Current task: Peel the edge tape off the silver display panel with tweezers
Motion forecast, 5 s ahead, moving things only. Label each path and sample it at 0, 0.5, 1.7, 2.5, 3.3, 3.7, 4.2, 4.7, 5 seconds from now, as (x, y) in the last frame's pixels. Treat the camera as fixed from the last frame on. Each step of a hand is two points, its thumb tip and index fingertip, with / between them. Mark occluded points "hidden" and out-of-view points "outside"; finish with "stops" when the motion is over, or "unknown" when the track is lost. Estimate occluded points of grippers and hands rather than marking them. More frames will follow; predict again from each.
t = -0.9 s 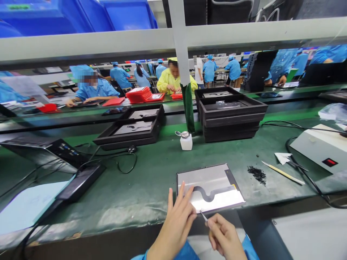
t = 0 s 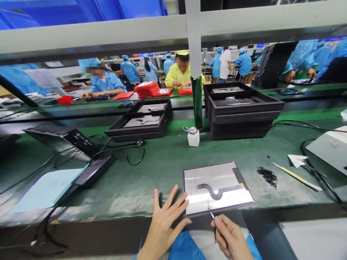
metal tweezers: (213, 217) (217, 215) (244, 206) hidden (255, 154) (258, 156) (263, 159) (232, 133) (219, 156)
left hand: (186, 216)/(190, 201) (186, 215)/(191, 202) (185, 213)/(190, 201) (285, 200)/(275, 204) (263, 157)/(259, 159) (264, 159)/(263, 162) (269, 159)/(269, 163) (235, 131)/(231, 131) (223, 156)/(222, 153)
right hand: (216, 215)/(210, 227) (221, 213)/(216, 226) (247, 203)/(243, 215) (274, 194)/(281, 196) (276, 169)/(269, 173) (277, 169)/(268, 173) (270, 167)/(258, 167) (283, 174)/(276, 178) (271, 170)/(265, 168)

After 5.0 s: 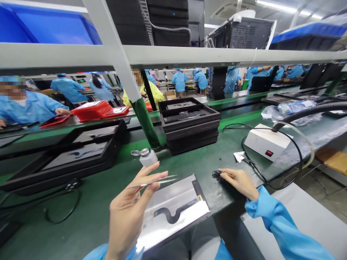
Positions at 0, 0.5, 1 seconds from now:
metal tweezers: (154, 182) (126, 236) outside
left hand: (157, 182)/(159, 178) (119, 245)/(121, 249) outside
right hand: (221, 173)/(218, 173) (225, 177)/(222, 173) (178, 259)/outside

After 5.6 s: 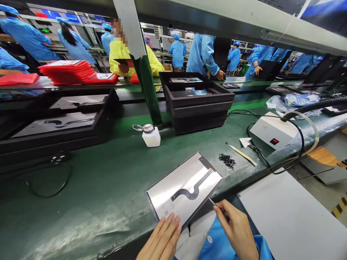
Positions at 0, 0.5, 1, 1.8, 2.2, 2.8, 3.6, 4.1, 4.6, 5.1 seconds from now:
left hand: (172, 239)/(181, 226) (209, 210)/(216, 205) (214, 204)/(219, 201) (212, 203)/(218, 201) (211, 203)/(218, 201) (211, 202)/(215, 204) (211, 202)/(214, 211) (212, 203)/(215, 206) (176, 249)/(170, 217) (170, 236)/(171, 213)

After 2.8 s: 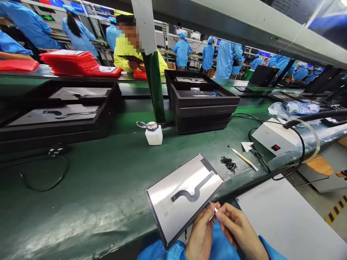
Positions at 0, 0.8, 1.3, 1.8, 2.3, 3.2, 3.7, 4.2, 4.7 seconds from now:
metal tweezers: (216, 209) (216, 212) (215, 211) (214, 210) (214, 209) (216, 207) (218, 206) (220, 205) (222, 204)
left hand: (212, 205)/(215, 207) (212, 205)/(215, 214) (213, 207)/(215, 209) (175, 252)/(171, 218) (169, 238)/(173, 214) stops
right hand: (217, 209)/(220, 223) (217, 206)/(218, 222) (216, 210)/(221, 222) (215, 209)/(216, 219) (217, 206)/(212, 216) (220, 203)/(213, 215) (222, 202)/(219, 216) (223, 201)/(217, 213) (225, 199)/(218, 210)

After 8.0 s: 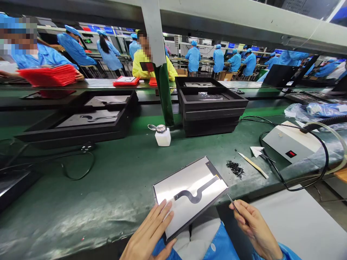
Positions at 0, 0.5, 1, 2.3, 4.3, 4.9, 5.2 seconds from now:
metal tweezers: (233, 204) (233, 203) (236, 203) (218, 209) hidden hidden (210, 216)
left hand: (171, 235)/(175, 212) (171, 236)/(174, 213) (172, 235)/(175, 211) (201, 202)/(204, 207) unknown
right hand: (235, 199)/(228, 208) (237, 198)/(229, 208) (238, 198)/(231, 208) (220, 210)/(213, 215) unknown

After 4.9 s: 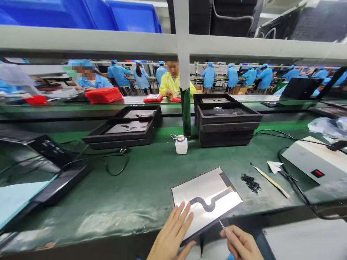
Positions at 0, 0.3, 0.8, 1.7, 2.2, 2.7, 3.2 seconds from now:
metal tweezers: hidden (224, 228) (227, 226) (234, 225) (239, 222) (246, 220) (248, 217)
left hand: (190, 235)/(195, 213) (187, 232)/(194, 213) (187, 234)/(195, 212) (186, 234)/(196, 212) (186, 234)/(196, 212) (185, 234)/(195, 213) (185, 228)/(195, 208)

